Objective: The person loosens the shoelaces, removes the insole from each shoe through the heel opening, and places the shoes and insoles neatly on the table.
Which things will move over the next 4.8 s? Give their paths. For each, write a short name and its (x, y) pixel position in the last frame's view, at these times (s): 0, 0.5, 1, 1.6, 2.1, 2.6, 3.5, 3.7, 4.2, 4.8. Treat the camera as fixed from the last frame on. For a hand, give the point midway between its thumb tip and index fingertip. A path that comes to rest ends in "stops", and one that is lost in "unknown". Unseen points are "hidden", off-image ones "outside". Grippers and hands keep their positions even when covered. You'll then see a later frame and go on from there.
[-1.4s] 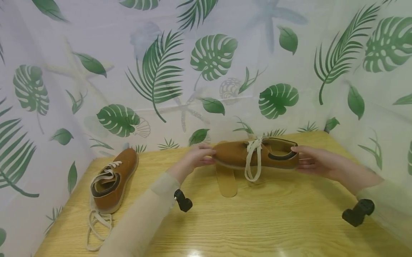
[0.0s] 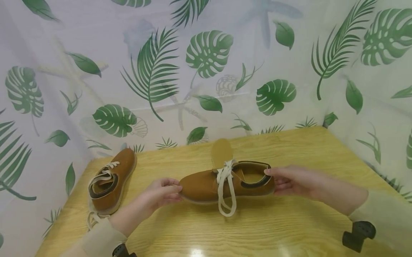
brown leather shoe: (227, 183) (225, 197) (225, 210) (223, 219) (224, 224) (224, 222) (222, 221) (223, 221) stops
cream shoelace: (226, 183) (224, 196) (224, 208) (223, 216) (222, 220) (222, 218) (221, 218) (221, 218) (220, 216) (219, 214)
left hand: (191, 182) (188, 196) (188, 209) (185, 216) (183, 222) (183, 218) (187, 217) (189, 217) (197, 215) (203, 212)
right hand: (268, 173) (264, 183) (264, 194) (267, 203) (269, 205) (269, 202) (266, 198) (266, 198) (266, 196) (263, 193)

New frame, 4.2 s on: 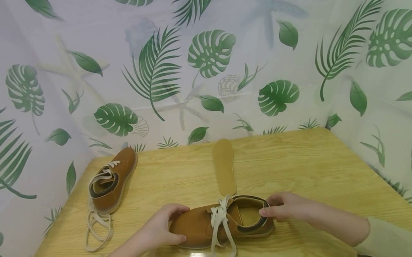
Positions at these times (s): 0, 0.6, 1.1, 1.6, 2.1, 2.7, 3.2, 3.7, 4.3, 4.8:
cream shoelace: (221, 218) (219, 216) (218, 215) (218, 215) (218, 215) (218, 214) (219, 211) (221, 208) stops
right hand: (266, 198) (264, 195) (251, 189) (235, 184) (230, 190) (230, 193) (232, 188) (236, 176) (238, 177) (240, 177)

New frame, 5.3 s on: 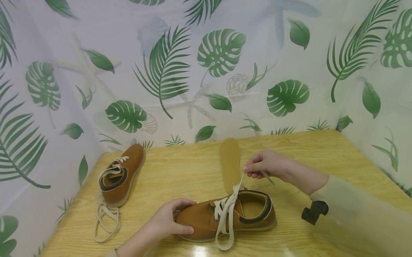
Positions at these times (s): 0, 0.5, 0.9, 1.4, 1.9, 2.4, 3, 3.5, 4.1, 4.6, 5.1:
cream shoelace: (229, 202) (230, 199) (232, 197) (234, 195) (236, 193) (239, 192) (241, 193) (243, 192) (245, 192) (247, 191) hidden
right hand: (247, 169) (251, 157) (256, 152) (266, 150) (275, 145) (279, 143) (289, 142) (296, 144) (309, 145) (320, 141) unknown

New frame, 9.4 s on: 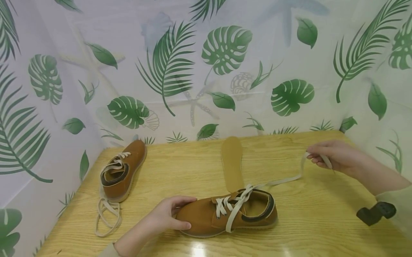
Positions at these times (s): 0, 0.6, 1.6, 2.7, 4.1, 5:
cream shoelace: (251, 188) (250, 190) (245, 195) (245, 196) (238, 210) (241, 206)
right hand: (304, 149) (284, 161) (265, 188) (248, 181) (243, 199) (244, 195)

